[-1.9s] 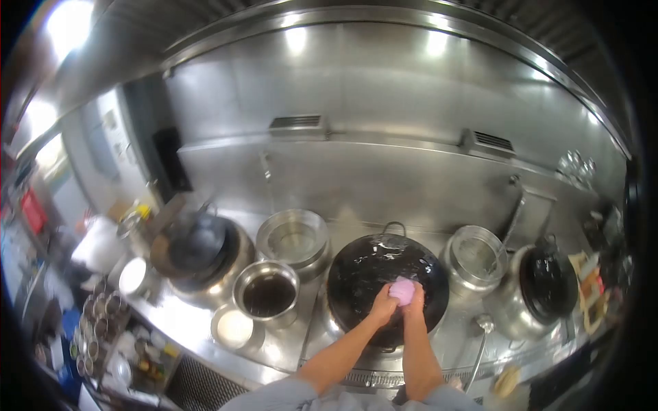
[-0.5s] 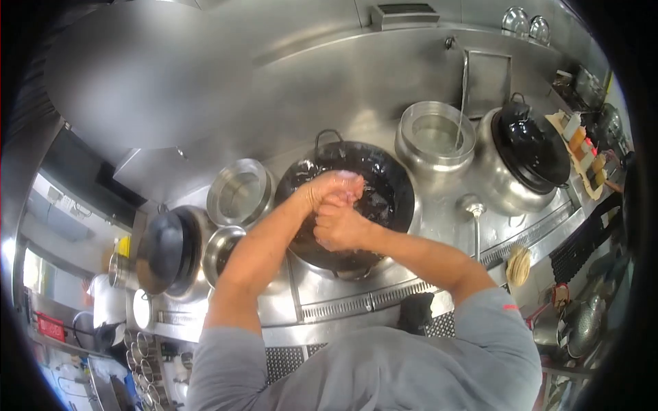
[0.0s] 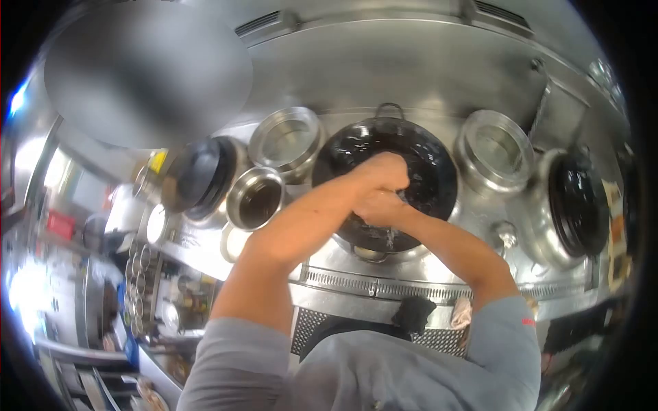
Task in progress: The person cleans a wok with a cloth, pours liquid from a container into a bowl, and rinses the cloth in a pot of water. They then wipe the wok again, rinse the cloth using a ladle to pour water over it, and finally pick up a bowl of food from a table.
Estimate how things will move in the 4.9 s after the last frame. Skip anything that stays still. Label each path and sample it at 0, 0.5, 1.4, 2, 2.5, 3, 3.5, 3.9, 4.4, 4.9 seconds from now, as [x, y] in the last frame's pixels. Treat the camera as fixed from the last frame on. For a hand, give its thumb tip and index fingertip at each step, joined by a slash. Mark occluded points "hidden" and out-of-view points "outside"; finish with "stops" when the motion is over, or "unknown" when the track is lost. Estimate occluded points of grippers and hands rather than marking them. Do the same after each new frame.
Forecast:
pink cloth: [333, 221] [279, 269] [200, 354] [148, 323] [181, 335] [171, 332] [158, 314] [156, 311] [165, 313] [171, 314]
steel container of yellow-brown food: hidden hidden [142, 307] [142, 307] [142, 307] [141, 306] [125, 292] [126, 293] [139, 303] [140, 303]
left hand: [404, 181]/[393, 183] [257, 275]/[254, 264] [181, 365]/[171, 357] [124, 339]/[126, 337] [160, 338]/[164, 336] [157, 331]/[159, 329] [135, 308]/[135, 307] [156, 306]/[151, 301] [158, 318]/[160, 319] [155, 322]/[160, 321]
right hand: [359, 210]/[359, 208] [264, 288]/[256, 273] [162, 358]/[162, 356] [118, 320]/[119, 318] [151, 335]/[154, 334] [144, 304]/[149, 304] [129, 287]/[132, 290] [130, 289]/[133, 291] [145, 304]/[151, 305] [158, 298]/[161, 298]

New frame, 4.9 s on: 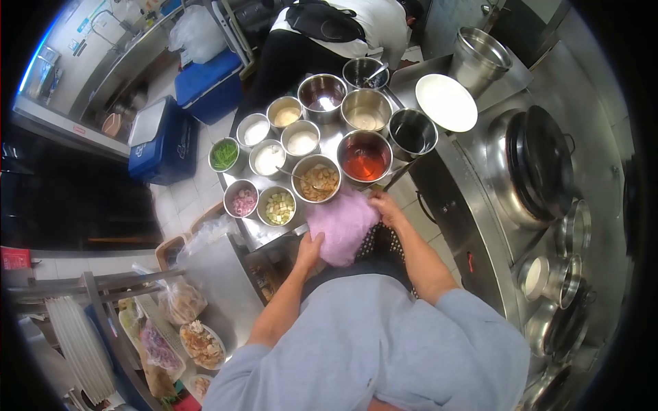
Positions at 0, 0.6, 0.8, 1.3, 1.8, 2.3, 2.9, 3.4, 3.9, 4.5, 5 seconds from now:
pink cloth: [341, 225] [338, 209] [338, 209] [338, 209] [338, 209] [338, 209] [338, 209] hidden hidden hidden hidden
off-white cloth: hidden hidden hidden [519, 393] [519, 393] [519, 393] [565, 358] [563, 316] stops
left hand: [322, 234]/[324, 230] [340, 250]/[340, 241] [378, 251]/[384, 238] [406, 312]/[403, 305] [475, 358]/[473, 352] [512, 399]/[511, 397] [569, 365]/[574, 360] [569, 320]/[568, 316] [572, 319]/[570, 318] [577, 316]/[574, 319] [566, 323]/[565, 321]
right hand: [367, 204]/[364, 201] [417, 265]/[420, 262] [425, 322]/[427, 324] [420, 350]/[416, 350] [447, 393]/[445, 391] [482, 402]/[481, 400] [569, 369]/[570, 366] [566, 328]/[566, 325] [576, 325]/[572, 324] [576, 322]/[572, 321] [581, 327]/[577, 326]

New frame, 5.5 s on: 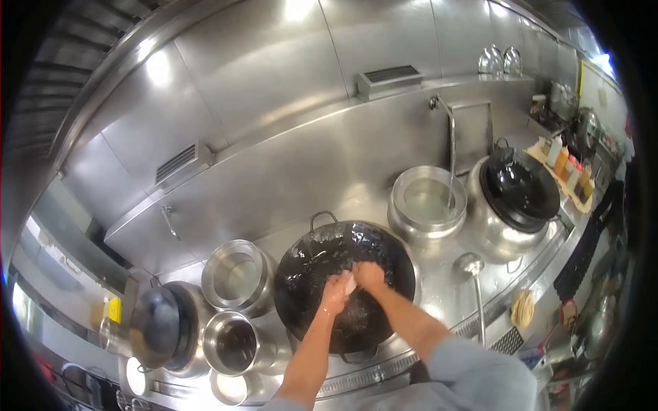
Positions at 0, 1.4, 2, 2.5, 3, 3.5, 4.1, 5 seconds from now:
off-white cloth: [349, 283] [341, 282] [345, 282] [348, 273] hidden hidden hidden [467, 347]
black cloth: [427, 376] [427, 376] [427, 376] [427, 376] [427, 376] [427, 376] [439, 368] [357, 283]
left hand: [341, 277]/[342, 279] [332, 273]/[345, 273] [336, 292]/[327, 277] [363, 278]/[352, 265] [357, 260]/[367, 262] [407, 261]/[403, 270] [439, 380]/[444, 361] [370, 301]/[363, 283]
right hand: [349, 268]/[352, 273] [323, 289]/[333, 286] [353, 277]/[357, 273] [357, 255]/[351, 258] [368, 261]/[359, 270] [369, 318]/[373, 312] [460, 344]/[460, 333] [459, 358]/[461, 348]

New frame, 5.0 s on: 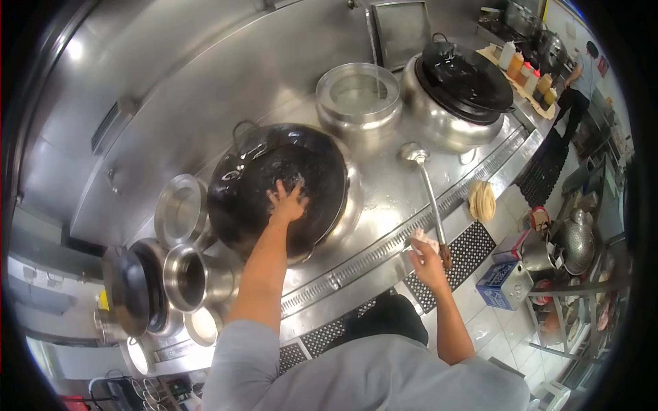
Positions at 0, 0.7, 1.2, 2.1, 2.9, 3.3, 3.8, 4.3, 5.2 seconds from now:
black cloth: [289, 185] [311, 154] [332, 126] [391, 172] [391, 172] [385, 165] [383, 162] [390, 158] [400, 175]
long steel ladle: [431, 198] [431, 198] [431, 198] [418, 185] [417, 183] [410, 157] [394, 108] [424, 132] [429, 190]
left hand: [305, 200]/[295, 183] [253, 186]/[270, 179] [328, 123]/[331, 125] [384, 198]/[372, 201] [380, 205]/[379, 205] [386, 181]/[372, 173] [382, 168]/[376, 169] [386, 156]/[381, 150] [398, 180]/[389, 174]
right hand: [412, 253]/[412, 241] [257, 185]/[265, 188] [395, 176]/[402, 169] [448, 203]/[449, 216] [448, 195]/[451, 208] [443, 183]/[440, 179] [407, 115]/[403, 115] [453, 153]/[446, 146] [457, 206]/[460, 215]

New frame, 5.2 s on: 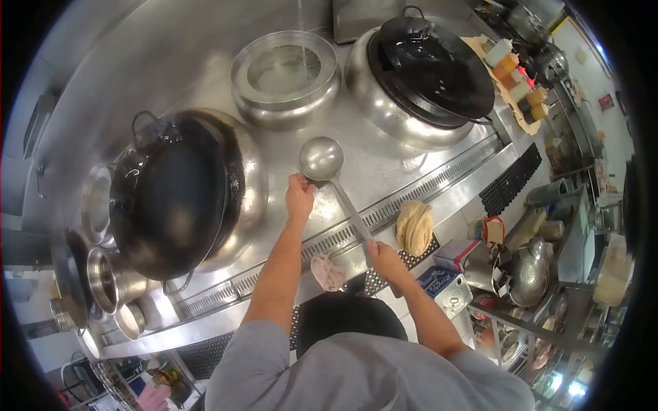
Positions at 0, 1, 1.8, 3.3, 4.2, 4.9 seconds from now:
black cloth: [314, 182] [313, 167] [309, 176] [315, 169] [323, 155] [309, 145]
long steel ladle: [347, 207] [361, 165] [340, 200] [352, 162] [332, 89] [350, 116]
left hand: [312, 185]/[302, 178] [313, 171]/[307, 173] [308, 178]/[309, 180] [306, 184]/[303, 173] [325, 167]/[321, 151] [311, 133]/[314, 135]
right hand: [373, 241]/[378, 248] [383, 235]/[380, 249] [365, 232]/[367, 243] [378, 227]/[376, 240] [351, 150]/[357, 152] [376, 155]/[364, 149]

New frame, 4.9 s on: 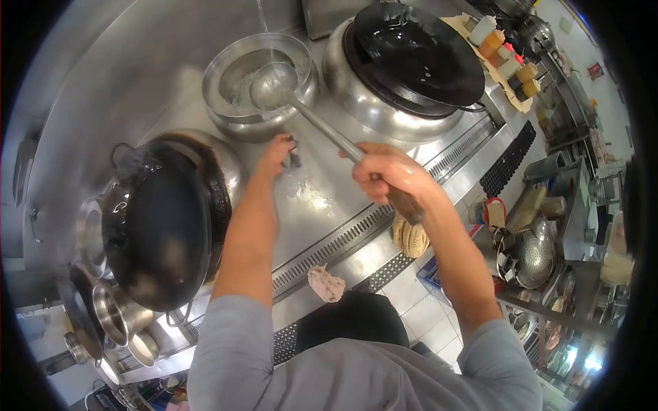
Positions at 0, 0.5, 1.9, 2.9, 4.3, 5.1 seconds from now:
black cloth: [292, 154] [282, 173] [296, 183] [283, 196] [294, 175] [293, 177]
long steel ladle: [325, 130] [290, 106] [336, 203] [323, 216] [338, 202] [319, 192]
left hand: [293, 141]/[297, 142] [282, 153]/[283, 143] [293, 201]/[286, 194] [279, 217]/[273, 208] [288, 169]/[286, 174] [277, 205]/[268, 204]
right hand: [359, 172]/[346, 165] [307, 124]/[302, 125] [369, 254]/[376, 259] [350, 250]/[362, 255] [362, 261]/[364, 272] [346, 241]/[356, 250]

